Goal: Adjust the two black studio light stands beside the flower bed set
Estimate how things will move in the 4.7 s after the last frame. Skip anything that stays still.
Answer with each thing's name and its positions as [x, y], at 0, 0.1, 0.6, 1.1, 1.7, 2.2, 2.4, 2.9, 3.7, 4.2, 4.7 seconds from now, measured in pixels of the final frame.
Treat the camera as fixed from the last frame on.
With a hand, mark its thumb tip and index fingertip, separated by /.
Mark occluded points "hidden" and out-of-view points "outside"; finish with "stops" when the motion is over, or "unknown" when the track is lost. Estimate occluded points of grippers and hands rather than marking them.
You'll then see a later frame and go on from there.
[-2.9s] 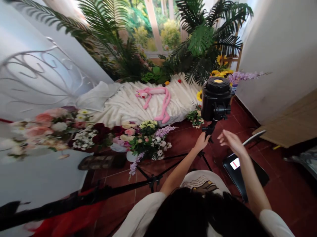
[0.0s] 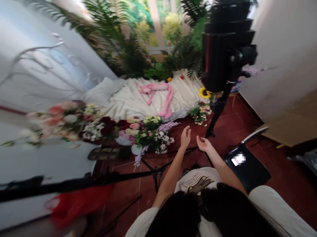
black light stand with round reflector lamp: [99, 180] [99, 180] [99, 180] [13, 224] [30, 208] [7, 210] outside [12, 187] [34, 174] [110, 178] [110, 178]
left hand: [190, 130]/[190, 126] [174, 134]/[174, 130] [121, 182]/[122, 177] [96, 183]/[92, 179] [97, 182]/[94, 179] [97, 183]/[92, 180] [96, 183]/[93, 180] [95, 183]/[94, 179] [95, 183]/[91, 180] [147, 159]/[148, 157] [203, 127]/[205, 125]
right hand: [200, 139]/[198, 136] [188, 138]/[187, 136] [140, 166]/[139, 165] unknown

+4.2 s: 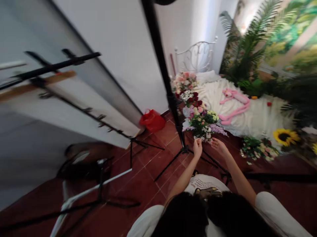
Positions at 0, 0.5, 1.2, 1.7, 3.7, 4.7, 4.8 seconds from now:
black light stand with boxy LED light: [277, 178] [277, 178] outside outside [293, 178] hidden hidden
left hand: [200, 140]/[200, 139] [268, 169]/[269, 169] [275, 177]/[276, 175] [276, 177]/[277, 175] [274, 182]/[273, 178] [179, 128]/[176, 124] [179, 125]/[177, 121]
right hand: [215, 140]/[213, 139] [262, 190]/[261, 186] unknown

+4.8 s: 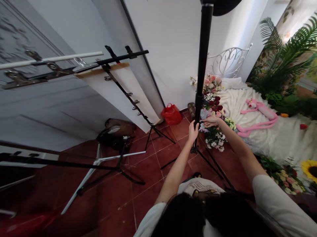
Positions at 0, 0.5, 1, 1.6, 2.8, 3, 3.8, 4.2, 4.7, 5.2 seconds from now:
black light stand with round reflector lamp: [199, 99] [199, 101] [199, 98] [198, 111] [199, 114] [199, 114] [200, 129] stops
left hand: [198, 124]/[196, 120] [198, 123]/[196, 120] [198, 123]/[196, 120] [198, 123]/[196, 119] [199, 123]/[196, 119] [198, 127]/[195, 122] [285, 202]/[288, 203] [292, 218]/[286, 213] [289, 216]/[288, 214] [302, 225]/[297, 217]
right hand: [202, 121]/[203, 122] [203, 124]/[203, 121] [197, 104]/[199, 94] [196, 120]/[199, 111] [200, 117]/[200, 116] [203, 120]/[203, 122] [267, 210]/[264, 206] [286, 221]/[285, 222] [294, 219]/[305, 224] outside

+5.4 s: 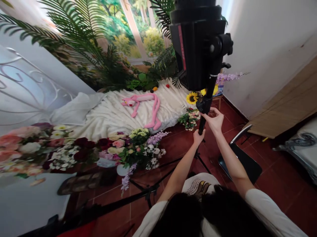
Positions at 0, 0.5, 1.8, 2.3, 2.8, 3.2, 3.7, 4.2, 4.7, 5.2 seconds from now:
black light stand with boxy LED light: [207, 103] [207, 105] [202, 131] stops
black light stand with round reflector lamp: [92, 212] [92, 212] [92, 212] [47, 226] [32, 227] [36, 225] outside outside outside outside
left hand: [205, 130]/[203, 133] [205, 130]/[204, 133] [123, 176]/[126, 174] [87, 223]/[75, 230] [72, 223]/[66, 221] [72, 223]/[66, 221] [74, 224]/[65, 222] stops
right hand: [202, 112]/[206, 108] [206, 140]/[207, 140] [136, 168]/[137, 168] [84, 203]/[89, 210] [83, 204]/[80, 206] [87, 199]/[77, 203] outside/[44, 231] [89, 216]/[72, 209] [75, 227]/[66, 215] outside

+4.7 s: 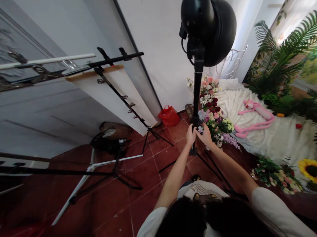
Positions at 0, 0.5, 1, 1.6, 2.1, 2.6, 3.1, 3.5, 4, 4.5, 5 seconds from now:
black light stand with round reflector lamp: [196, 117] [197, 111] [197, 102] [197, 102] [197, 102] [196, 131] stops
left hand: [195, 128]/[194, 124] [196, 128]/[194, 123] [195, 127]/[194, 123] [195, 127]/[194, 123] [196, 128]/[194, 124] [227, 153]/[227, 152] [294, 216]/[295, 216] [293, 216]/[293, 213] [290, 215]/[291, 212] [292, 204]/[294, 212] [287, 204]/[292, 212]
right hand: [196, 131]/[199, 123] [192, 117]/[195, 113] [199, 119]/[198, 114] [200, 122]/[200, 126] [202, 125]/[202, 128] [232, 168]/[230, 166] [276, 225]/[273, 220] [288, 228]/[287, 232] outside [303, 219]/outside [298, 219]/outside

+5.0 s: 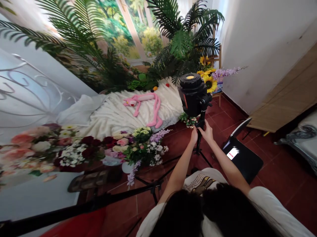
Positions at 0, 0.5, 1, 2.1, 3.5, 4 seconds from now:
black light stand with round reflector lamp: [102, 200] [102, 200] [102, 200] [6, 205] [40, 222] [61, 204]
left hand: [195, 126]/[199, 125] [196, 127]/[201, 127] [181, 134]/[187, 133] [79, 214]/[79, 208] unknown
right hand: [199, 128]/[203, 119] [206, 133]/[208, 131] [195, 141]/[194, 137] [85, 191]/[84, 191] [55, 229]/[43, 222] [90, 192]/[93, 188]

